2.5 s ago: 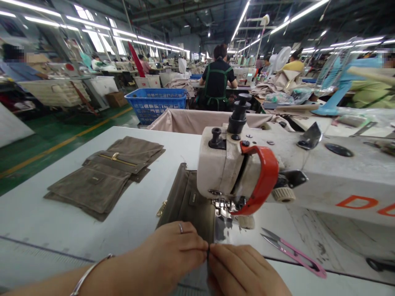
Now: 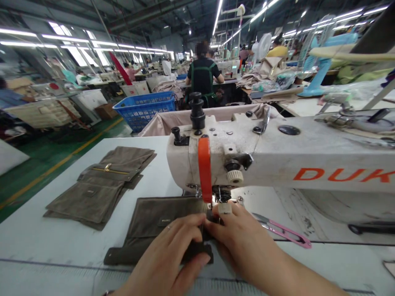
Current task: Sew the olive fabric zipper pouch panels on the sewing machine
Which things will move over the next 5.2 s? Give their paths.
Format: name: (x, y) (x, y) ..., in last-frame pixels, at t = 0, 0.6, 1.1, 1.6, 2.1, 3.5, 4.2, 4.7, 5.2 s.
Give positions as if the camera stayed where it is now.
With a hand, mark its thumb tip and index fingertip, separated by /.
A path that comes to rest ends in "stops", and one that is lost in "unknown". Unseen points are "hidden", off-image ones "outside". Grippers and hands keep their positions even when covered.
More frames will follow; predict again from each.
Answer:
olive fabric zipper pouch: (162, 226) (177, 245) (183, 252) (164, 230) (164, 225) (168, 186) stops
left hand: (195, 247)/(202, 242) (197, 221)/(208, 224) (200, 222)/(207, 224) (207, 279)/(210, 246) (205, 258)/(209, 237) (197, 216)/(202, 215) (202, 207)/(207, 208) (201, 205)/(206, 206) (200, 203)/(205, 205)
right hand: (217, 235)/(206, 229) (218, 237)/(208, 233) (211, 243)/(202, 233) (221, 237)/(205, 235) (228, 231)/(217, 238) (221, 216)/(226, 224) (217, 212)/(208, 211) (216, 211)/(209, 210) (216, 208)/(208, 207)

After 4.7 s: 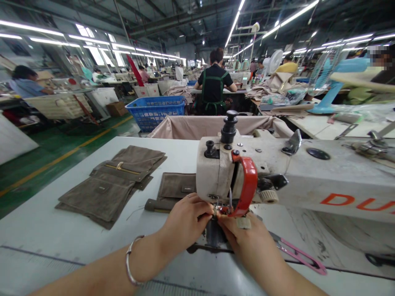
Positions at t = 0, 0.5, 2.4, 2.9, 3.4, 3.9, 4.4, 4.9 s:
olive fabric zipper pouch: (114, 181) (114, 181) (114, 181) (117, 175) (154, 247) outside outside outside
left hand: (209, 214)/(214, 216) (208, 212)/(214, 215) (70, 233)/(76, 222) (105, 184)/(100, 189) (171, 274)/(178, 239) outside/(184, 275) outside (182, 265)/(178, 265)

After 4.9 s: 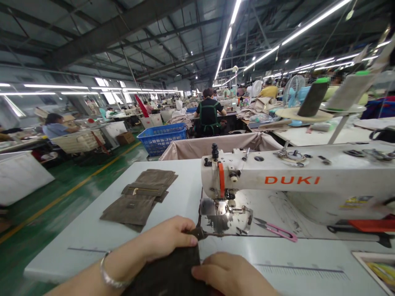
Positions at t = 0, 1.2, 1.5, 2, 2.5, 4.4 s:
olive fabric zipper pouch: (173, 271) (184, 217) (184, 215) (187, 214) (187, 214) (191, 200)
left hand: (199, 240)/(196, 243) (211, 221)/(221, 215) (214, 231)/(220, 212) (209, 229)/(220, 219) (216, 242)/(225, 226) unknown
right hand: (199, 278)/(193, 273) (221, 233)/(215, 229) (224, 234)/(214, 230) (234, 219)/(235, 219) (221, 237)/(225, 245) (231, 232)/(217, 224)

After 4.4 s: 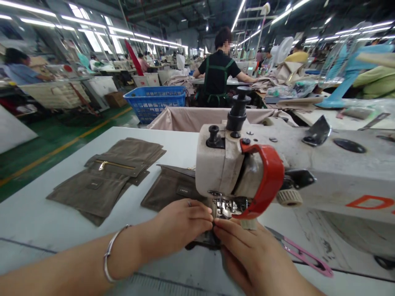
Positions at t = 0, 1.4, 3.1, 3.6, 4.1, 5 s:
olive fabric zipper pouch: (176, 191) (163, 191) (185, 257) (186, 238) (186, 245) (188, 242)
right hand: (229, 245)/(210, 231) (228, 238)/(214, 222) outside unknown

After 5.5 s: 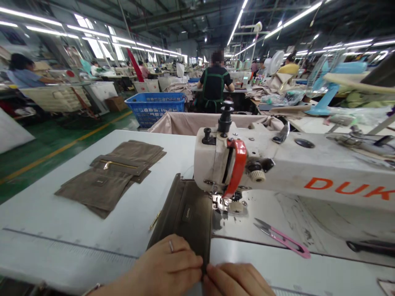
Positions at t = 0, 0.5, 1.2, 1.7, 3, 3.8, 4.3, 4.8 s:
olive fabric zipper pouch: (185, 220) (187, 199) (187, 172) (186, 168) (171, 220) (171, 201) (176, 183) (173, 191)
left hand: (198, 274)/(203, 283) (204, 240)/(210, 242) (206, 204)/(209, 208) (206, 197)/(211, 199) (207, 259)/(210, 243) (206, 234)/(215, 225) (204, 217)/(209, 208) (210, 217)/(214, 218)

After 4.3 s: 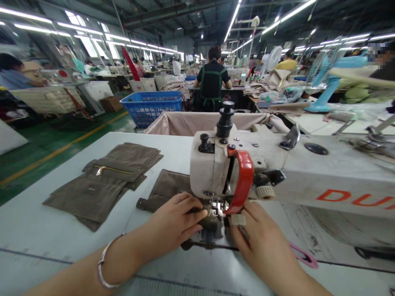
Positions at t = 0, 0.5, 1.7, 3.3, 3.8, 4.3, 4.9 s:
olive fabric zipper pouch: (173, 189) (171, 199) (171, 189) hidden hidden hidden hidden
olive fabric zipper pouch: (106, 182) (106, 182) (106, 182) (106, 182) (102, 179) (83, 232) outside
left hand: (204, 226)/(209, 216) (210, 227)/(214, 227) (207, 207)/(211, 212) unknown
right hand: (234, 222)/(226, 221) (221, 230)/(211, 228) (222, 216)/(214, 217) unknown

